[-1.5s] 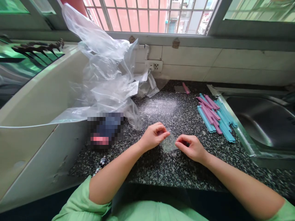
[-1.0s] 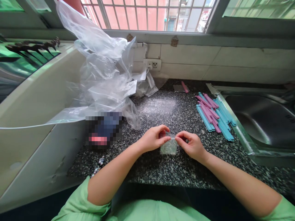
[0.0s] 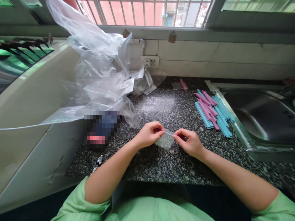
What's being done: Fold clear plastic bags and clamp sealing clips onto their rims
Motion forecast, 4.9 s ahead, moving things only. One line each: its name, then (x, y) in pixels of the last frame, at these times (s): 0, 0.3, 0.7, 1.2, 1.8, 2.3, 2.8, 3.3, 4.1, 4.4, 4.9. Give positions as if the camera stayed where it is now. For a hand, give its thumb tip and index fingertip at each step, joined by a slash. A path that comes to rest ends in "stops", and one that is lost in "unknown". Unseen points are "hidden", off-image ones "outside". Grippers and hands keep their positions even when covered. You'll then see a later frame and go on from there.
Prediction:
small clear zip bag: (165, 139) (166, 142) (174, 133) (170, 140) (168, 137) (169, 138) (169, 143) (174, 128) stops
left hand: (164, 132)/(163, 134) (167, 135)/(165, 137) (169, 138)/(165, 141) (173, 135)/(168, 136) (168, 130)/(166, 135) (168, 132)/(168, 135) (170, 134)/(170, 137) (167, 131)/(164, 135) (164, 130)/(161, 135) (167, 133)/(162, 136) (166, 133)/(160, 137)
right hand: (174, 136)/(175, 139) (173, 137)/(174, 140) (182, 128)/(182, 131) (174, 133)/(176, 136) (176, 133)/(177, 136) (175, 135)/(176, 138) (174, 136)/(176, 139) (181, 126)/(182, 129) (179, 126)/(181, 129) stops

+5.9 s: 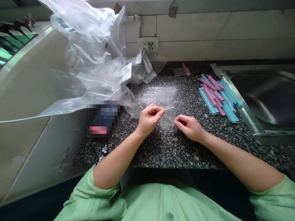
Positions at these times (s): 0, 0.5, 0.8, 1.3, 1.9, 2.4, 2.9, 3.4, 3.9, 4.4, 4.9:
small clear zip bag: (167, 118) (169, 116) (168, 118) (165, 123) (163, 124) (158, 118) (159, 117) (159, 115) (161, 115) (163, 119) (159, 115)
pink sealing clip: hidden hidden hidden hidden (210, 93) (198, 81) (174, 106) (172, 108) (168, 111) (168, 114) (166, 109)
left hand: (166, 110)/(165, 115) (166, 110)/(168, 111) (166, 110)/(164, 114) (164, 116)/(162, 119) (164, 115)/(157, 119) (160, 110)/(157, 113) (159, 111)/(159, 112) (159, 109)/(161, 109) (160, 111)/(162, 111) (166, 110)/(164, 113) (161, 106)/(157, 109)
right hand: (175, 122)/(177, 126) (175, 123)/(177, 128) (173, 125)/(175, 129) (177, 120)/(178, 124) (211, 85)/(213, 85) (202, 85)/(203, 86) (181, 112)/(182, 113) (181, 113)/(182, 113) (178, 114)/(175, 114) (180, 111)/(175, 117) (187, 106)/(181, 110)

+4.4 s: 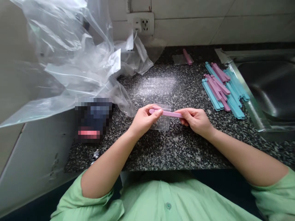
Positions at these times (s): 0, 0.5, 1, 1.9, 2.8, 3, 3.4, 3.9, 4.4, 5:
small clear zip bag: (161, 119) (156, 115) (161, 115) (159, 118) (156, 117) (155, 114) (152, 114) (152, 114) (163, 116) (165, 119)
pink sealing clip: (166, 114) (164, 108) (169, 108) (168, 110) (164, 109) (164, 106) (174, 106) (182, 107) (185, 103) (180, 111)
left hand: (164, 110)/(161, 112) (158, 105)/(153, 108) (162, 113)/(160, 112) (155, 111)/(157, 113) (153, 99)/(153, 110) (151, 97)/(153, 107) (148, 96)/(151, 107) (148, 96)/(148, 106) (164, 114)/(165, 107) (164, 109)/(167, 112)
right hand: (181, 110)/(174, 115) (189, 103)/(181, 108) (179, 114)/(176, 110) (178, 116)/(174, 114) (175, 113)/(170, 110) (176, 112)/(171, 109) (179, 109)/(176, 106) (182, 111)/(181, 107) (184, 106)/(184, 102) (180, 113)/(178, 109)

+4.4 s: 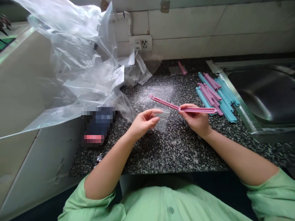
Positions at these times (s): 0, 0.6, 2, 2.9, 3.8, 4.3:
small clear zip bag: (161, 120) (163, 123) (161, 120) (164, 123) (165, 124) (168, 124)
pink sealing clip: (181, 109) (176, 116) (173, 117) (163, 117) (164, 118) (164, 121)
left hand: (161, 118)/(162, 112) (162, 114)/(165, 117) (155, 111)/(155, 123) (160, 116)/(157, 127) (163, 121)/(163, 128) (164, 122)/(163, 130)
right hand: (180, 111)/(180, 108) (176, 118)/(174, 115) (178, 120)/(183, 109) (180, 121)/(176, 115) (177, 123)/(174, 119) (177, 119)/(174, 120)

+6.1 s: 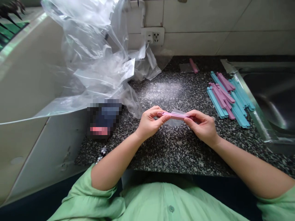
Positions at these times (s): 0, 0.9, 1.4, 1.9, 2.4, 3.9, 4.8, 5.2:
small clear zip bag: (176, 119) (188, 106) (179, 118) (171, 119) (175, 109) (184, 66) stops
pink sealing clip: (175, 115) (189, 99) (176, 113) (172, 112) (176, 103) (188, 63) stops
left hand: (171, 116)/(170, 117) (172, 120)/(168, 125) (175, 121)/(170, 121) (168, 110)/(163, 114) (171, 96)/(168, 99) (178, 78)/(175, 79) (126, 101)/(128, 102) (80, 83)/(73, 65)
right hand: (183, 119)/(183, 118) (198, 107)/(197, 108) (186, 115)/(185, 115) (181, 119)/(182, 113) (181, 110)/(180, 107) (187, 71)/(189, 72) (136, 73)/(139, 77) (112, 73)/(114, 76)

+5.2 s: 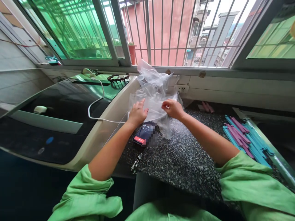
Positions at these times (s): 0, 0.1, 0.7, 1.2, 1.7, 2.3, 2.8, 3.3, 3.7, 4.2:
large clear zip bag: (154, 110) (158, 107) (206, 147) (201, 152) (194, 153) (198, 158) (202, 164) (203, 165) (198, 153) (193, 145)
left hand: (146, 109)/(145, 101) (149, 109)/(148, 102) (189, 130)/(182, 134) (188, 134)/(180, 139) (183, 133)/(175, 137) (185, 136)/(176, 139) (187, 141)/(178, 144) (200, 143)/(193, 146) (192, 134)/(186, 137) (186, 127)/(182, 131)
right hand: (163, 107)/(162, 108) (173, 102)/(172, 104) (233, 144)/(230, 145) (222, 145)/(220, 143) (205, 139)/(205, 142) (214, 134)/(214, 137) (218, 135)/(217, 138) (214, 137)/(213, 138) (217, 139)/(220, 144) (219, 134)/(219, 136)

